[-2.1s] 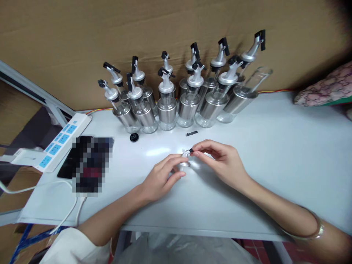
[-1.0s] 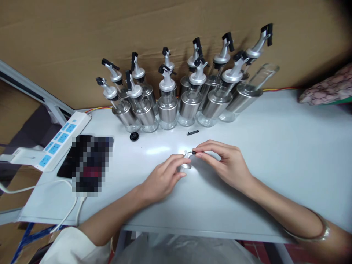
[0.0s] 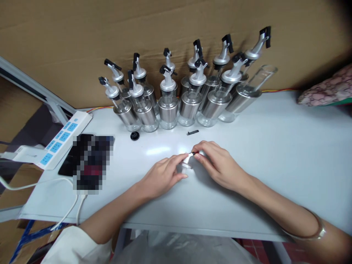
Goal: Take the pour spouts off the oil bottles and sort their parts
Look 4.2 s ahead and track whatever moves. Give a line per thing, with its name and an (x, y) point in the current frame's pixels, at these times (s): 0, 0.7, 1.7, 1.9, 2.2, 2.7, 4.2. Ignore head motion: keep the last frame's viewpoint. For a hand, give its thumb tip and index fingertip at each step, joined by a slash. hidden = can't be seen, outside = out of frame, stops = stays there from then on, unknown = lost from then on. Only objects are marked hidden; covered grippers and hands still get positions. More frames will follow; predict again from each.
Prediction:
silver pour spout: (188, 161) (185, 159) (187, 156) (188, 155) (190, 149) (186, 156) (185, 159)
black ribbed stopper: (135, 136) (135, 136) (135, 137) (138, 134) (163, 148) (173, 153) (176, 159)
left hand: (186, 175)/(189, 155) (161, 155)/(157, 146) (132, 134)/(133, 135) (132, 132)/(134, 134) (160, 143)/(160, 146) (169, 150)/(169, 153) (176, 165)/(178, 156)
right hand: (195, 154)/(192, 156) (195, 157)/(187, 157) (197, 157)/(188, 155) (198, 157)/(190, 155) (196, 155)/(192, 151) (192, 163)/(188, 156) (192, 161)/(188, 166)

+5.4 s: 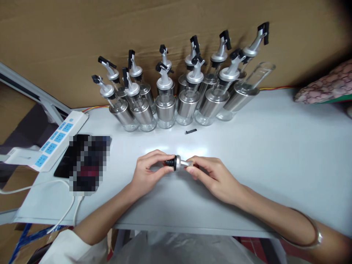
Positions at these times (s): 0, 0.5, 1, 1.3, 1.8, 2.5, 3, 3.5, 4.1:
silver pour spout: (181, 163) (184, 157) (184, 158) (184, 159) (185, 165) (187, 165) (186, 179) (186, 181) (186, 166)
black ribbed stopper: (172, 163) (175, 158) (176, 159) (176, 159) (180, 166) (182, 166) (185, 174) (185, 176) (186, 171)
left hand: (175, 167)/(178, 157) (173, 164)/(178, 153) (173, 163)/(173, 158) (173, 164)/(171, 159) (177, 168)/(179, 167) (179, 173)/(181, 168) (181, 179)/(185, 174) (181, 178)/(182, 178) (180, 172)/(177, 160)
right hand: (186, 165)/(194, 177) (189, 158)/(193, 171) (188, 159)/(193, 171) (189, 159)/(192, 173) (182, 173)/(182, 182) (186, 169)/(192, 182) (185, 174)/(181, 170) (182, 176)/(179, 174) (191, 180)/(183, 167)

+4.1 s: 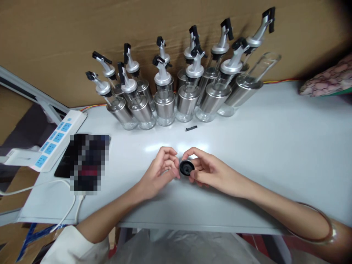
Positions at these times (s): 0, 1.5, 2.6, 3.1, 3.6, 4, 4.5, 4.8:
silver pour spout: (186, 164) (184, 164) (185, 164) (185, 163) (185, 165) (184, 170) (184, 172) (183, 164)
black ribbed stopper: (186, 169) (183, 169) (184, 170) (185, 171) (185, 171) (185, 177) (184, 179) (184, 172)
left hand: (181, 170)/(178, 158) (183, 174)/(182, 159) (184, 176)/(182, 160) (188, 177)/(182, 160) (188, 180)/(182, 162) (182, 186)/(175, 168) (180, 187)/(170, 175) (181, 178)/(174, 164)
right hand: (192, 178)/(184, 165) (184, 175)/(178, 166) (183, 178)/(179, 166) (186, 179)/(178, 167) (188, 181)/(179, 168) (193, 188)/(185, 179) (194, 188)/(183, 181) (189, 181)/(183, 169)

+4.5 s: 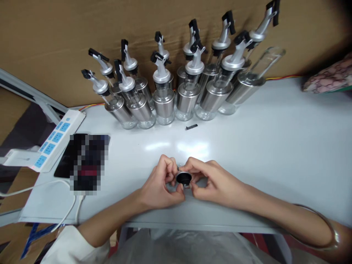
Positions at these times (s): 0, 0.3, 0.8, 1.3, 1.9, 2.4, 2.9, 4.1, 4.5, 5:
silver pour spout: (184, 172) (183, 164) (183, 159) (181, 158) (179, 158) (184, 161) (186, 161) (184, 161) (183, 161) (181, 162)
black ribbed stopper: (184, 179) (184, 172) (186, 169) (181, 167) (179, 167) (183, 171) stops
small black spout lever: (191, 127) (191, 127) (191, 127) (191, 127) (190, 128) (198, 142) (187, 149) (186, 151) (183, 153) (182, 153)
left hand: (180, 187)/(169, 175) (181, 178)/(174, 165) (187, 178)/(179, 166) (185, 174)/(184, 159) (182, 171)/(186, 157) (184, 174)/(191, 163) (185, 177)/(193, 167) (185, 178)/(189, 163) (186, 178)/(186, 164) (188, 181)/(180, 155)
right hand: (193, 188)/(182, 181) (189, 181)/(182, 169) (191, 174)/(189, 163) (186, 170)/(185, 164) (193, 148)/(189, 131) (203, 141)/(201, 144) (196, 151)/(194, 156) (192, 157)/(194, 161) (185, 172)/(185, 161) (187, 166)/(187, 166)

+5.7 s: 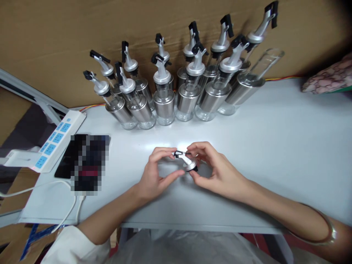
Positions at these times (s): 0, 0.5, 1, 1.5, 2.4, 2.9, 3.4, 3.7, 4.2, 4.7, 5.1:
silver pour spout: (187, 162) (184, 165) (190, 164) (195, 169) (189, 174) (214, 132) outside outside (266, 100) (228, 114) (218, 116)
black ribbed stopper: (194, 169) (190, 171) (202, 167) (209, 170) (200, 179) (221, 143) (312, 23) (326, 35) (251, 119) (218, 131) (212, 132)
small black spout lever: (182, 153) (179, 156) (182, 159) (183, 166) (178, 167) (208, 125) outside outside (301, 75) (256, 92) (235, 98)
glass oil bottle with steel sleeve: (246, 87) (246, 87) (246, 87) (246, 87) (246, 87) (246, 87) (246, 87) (246, 96) (198, 157) (185, 163) (184, 168)
left hand: (184, 174)/(173, 156) (170, 162)/(168, 153) (181, 170)/(177, 161) (184, 174)/(182, 163) (180, 171)/(176, 177) (189, 182)/(188, 186) (188, 183)/(187, 187) (183, 177)/(190, 173) (188, 178)/(176, 145) (187, 178)/(185, 151) (183, 188)/(178, 152)
right hand: (191, 171)/(187, 153) (189, 170)/(183, 158) (193, 172)/(186, 158) (185, 175)/(195, 165) (185, 189)/(181, 173) (207, 145)/(205, 147) (266, 55)/outside (260, 70)/outside unknown

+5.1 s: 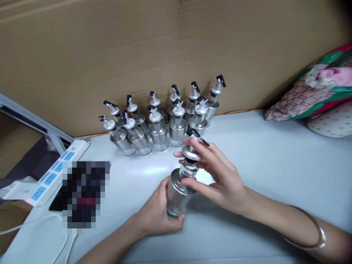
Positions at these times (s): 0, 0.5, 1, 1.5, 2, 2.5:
small black spout lever: (200, 138) (199, 138) (201, 144) (197, 138) (195, 142) (193, 141)
glass oil bottle with steel sleeve: (179, 192) (181, 193) (183, 192) (184, 193) (186, 195) (188, 194)
left hand: (181, 216)/(174, 176) (188, 225)/(172, 170) (188, 226)/(164, 172) (192, 237)/(166, 169) (193, 241)/(169, 168) (197, 240)/(171, 170)
right hand: (184, 182)/(194, 141) (183, 178)/(186, 151) (178, 196)/(189, 155) (175, 188)/(187, 146) (177, 182)/(188, 152) (188, 164)/(189, 154)

